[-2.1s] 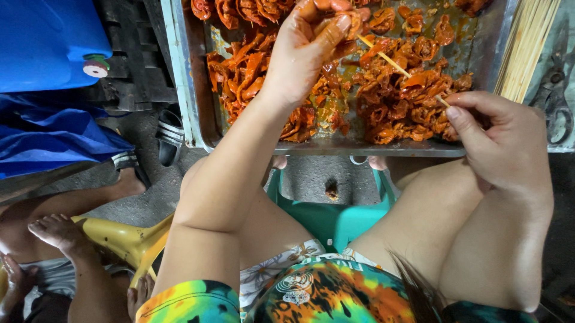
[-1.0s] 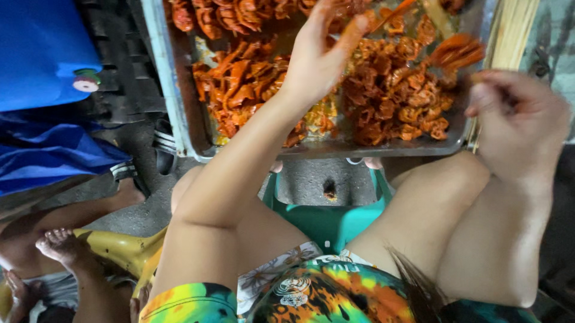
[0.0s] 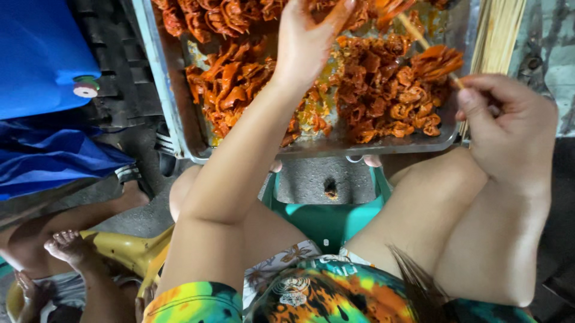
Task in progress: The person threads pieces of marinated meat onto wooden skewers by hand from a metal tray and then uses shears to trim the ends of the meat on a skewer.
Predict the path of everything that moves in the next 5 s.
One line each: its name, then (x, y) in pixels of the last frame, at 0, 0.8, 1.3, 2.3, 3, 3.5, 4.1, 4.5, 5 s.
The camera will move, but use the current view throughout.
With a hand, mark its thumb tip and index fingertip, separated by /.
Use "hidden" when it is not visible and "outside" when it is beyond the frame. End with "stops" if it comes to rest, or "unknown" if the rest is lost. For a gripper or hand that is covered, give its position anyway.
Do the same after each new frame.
wooden skewer with meat: (433, 56) (403, 68) (409, 62) (408, 63) (393, 71) (393, 72) (372, 58) (355, 57) (373, 53)
marinated meat strip: (388, 9) (350, 22) (360, 13) (350, 16) (339, 26) (352, 26) (359, 34) (341, 39) (358, 34)
left hand: (346, 7)/outside (332, 30)/(336, 10) (341, 50)/(341, 22) (306, 10)/outside (318, 28)/outside (334, 56)/(354, 18) (363, 49)/(371, 27) (268, 69)/(258, 37) (284, 83)/(291, 70)
right hand: (465, 94)/(465, 85) (437, 103)/(437, 96) (441, 99)/(441, 93) (438, 101)/(440, 90) (432, 106)/(433, 95) (423, 104)/(422, 94) (403, 96)/(400, 87) (386, 90)/(384, 82) (398, 87)/(400, 84)

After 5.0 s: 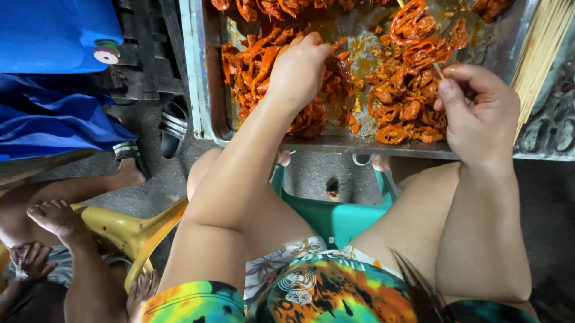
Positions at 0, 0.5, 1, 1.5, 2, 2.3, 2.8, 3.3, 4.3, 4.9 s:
wooden skewer with meat: (424, 45) (432, 50) (430, 47) (425, 49) (396, 59) (392, 62) (395, 61) (395, 62) (391, 71) (402, 67)
marinated meat strip: (412, 23) (420, 27) (419, 27) (414, 28) (387, 49) (384, 52) (386, 51) (386, 52) (379, 60) (391, 56)
marinated meat strip: hidden hidden (288, 33) (293, 39) (306, 38) (308, 36) (270, 33) (285, 40) (330, 27) (349, 34)
left hand: (317, 65)/(327, 53) (299, 63)/(300, 53) (286, 44)/(278, 27) (292, 39)/(289, 28) (298, 29)/(311, 22) (299, 24)/(308, 18) (255, 30)/(260, 20) (288, 42)/(281, 30) (328, 24)/(340, 9) (351, 44)/outside
right hand: (443, 84)/(445, 80) (453, 89)/(455, 83) (451, 91)/(453, 84) (446, 89)/(447, 84) (433, 99)/(430, 94) (428, 99)/(427, 91) (429, 99)/(428, 95) (430, 101)/(428, 93) (427, 103)/(425, 95) (440, 98)/(437, 93)

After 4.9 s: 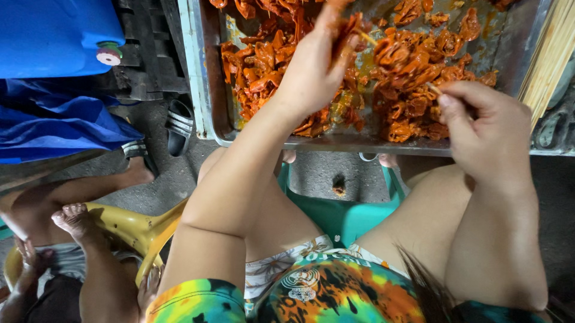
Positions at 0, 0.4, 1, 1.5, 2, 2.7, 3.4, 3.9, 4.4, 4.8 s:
wooden skewer with meat: (404, 65) (470, 43) (510, 40) (538, 38) (439, 68) (422, 72) (422, 53) (417, 52) (425, 46) (413, 52)
marinated meat strip: (393, 54) (457, 22) (502, 13) (465, 37) (434, 58) (413, 63) (416, 43) (411, 44) (418, 35) (406, 45)
marinated meat strip: (349, 31) (394, 15) hidden hidden (386, 28) (389, 20) (386, 8) (376, 7) (380, 2) (370, 9)
left hand: (351, 42)/outside (360, 37)/(368, 23) (376, 50)/(379, 31) (412, 53)/(414, 43) (348, 14)/(363, 1) (363, 38)/(373, 10) (355, 17)/(361, 1) (353, 9)/outside (336, 0)/outside (340, 2)/outside
right hand: (444, 97)/(442, 91) (487, 83)/(487, 75) (521, 81)/(525, 76) (544, 75)/(542, 73) (486, 107)/(481, 101) (462, 112)/(460, 100) (458, 101)/(458, 95) (451, 101)/(453, 94) (456, 92)/(457, 90) (448, 98)/(447, 94)

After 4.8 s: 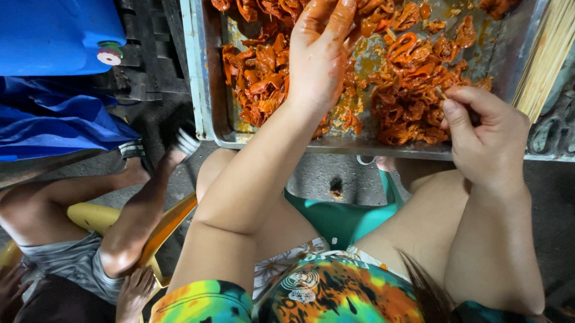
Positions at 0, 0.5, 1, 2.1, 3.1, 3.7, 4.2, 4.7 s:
wooden skewer with meat: (413, 57) (415, 59) (409, 53) (400, 46) (396, 41) outside hidden hidden
marinated meat strip: (406, 50) (408, 53) (403, 44) (394, 34) (392, 36) hidden hidden hidden
left hand: (344, 7)/outside (360, 19)/(362, 12) (366, 15)/(365, 6) (405, 54)/outside (408, 48)/(399, 25) (389, 77)/(381, 39) (367, 95)/(369, 79) (366, 90)/(367, 72)
right hand: (447, 102)/(446, 99) (447, 104)/(447, 102) (441, 104)/(438, 95) (434, 101)/(433, 99) (430, 102)/(429, 97) (513, 47)/(513, 37) outside outside

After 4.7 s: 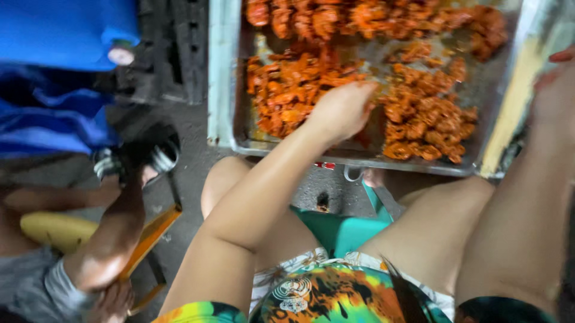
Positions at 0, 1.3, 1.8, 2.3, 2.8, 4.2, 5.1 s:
wooden skewer: hidden (441, 80) (395, 97) (393, 98) (397, 97) (486, 84) (478, 85)
marinated meat piece: hidden (347, 80) (363, 66) (361, 65) (373, 66) hidden hidden
left hand: (371, 106)/(372, 91) (342, 86)/(340, 75) (359, 67)/(367, 50) (364, 69)/(366, 52) (370, 77)/(378, 52) (378, 103)/(384, 95) (381, 93)/(407, 71)
right hand: (573, 53)/outside (450, 122)/(446, 106) (419, 127)/(413, 109) (417, 127)/(412, 110) (416, 124)/(411, 105) (488, 109)/(492, 89) (483, 109)/(482, 92)

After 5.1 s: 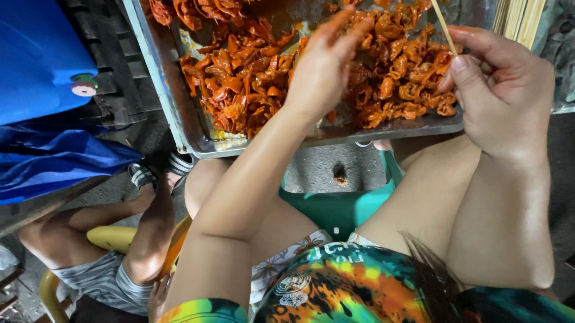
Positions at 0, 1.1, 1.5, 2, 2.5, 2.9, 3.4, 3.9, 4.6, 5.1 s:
wooden skewer: (445, 27) (387, 65) (378, 62) (371, 64) (369, 63) (365, 50) (365, 59) (358, 64) (337, 46) (343, 39)
marinated meat piece: hidden (354, 33) (352, 30) (343, 35) (349, 29) (346, 21) (325, 22) (324, 27) (328, 38) (346, 46)
left hand: (342, 58)/(364, 24) (331, 28)/(342, 14) (340, 42)/(338, 17) (325, 22)/(339, 15) (333, 26)/(343, 19) (321, 40)/(327, 26) (303, 37)/(293, 26) (305, 24)/(303, 21) (319, 28)/(322, 17) (326, 52)/(325, 28)
right hand: (456, 58)/(453, 34) (423, 94)/(412, 76) (409, 91)/(399, 72) (398, 94)/(389, 72) (393, 90)/(384, 69) (391, 87)/(385, 67) (387, 92)/(381, 71) (387, 96)/(380, 76) (371, 88)/(369, 81) (374, 82)/(371, 81)

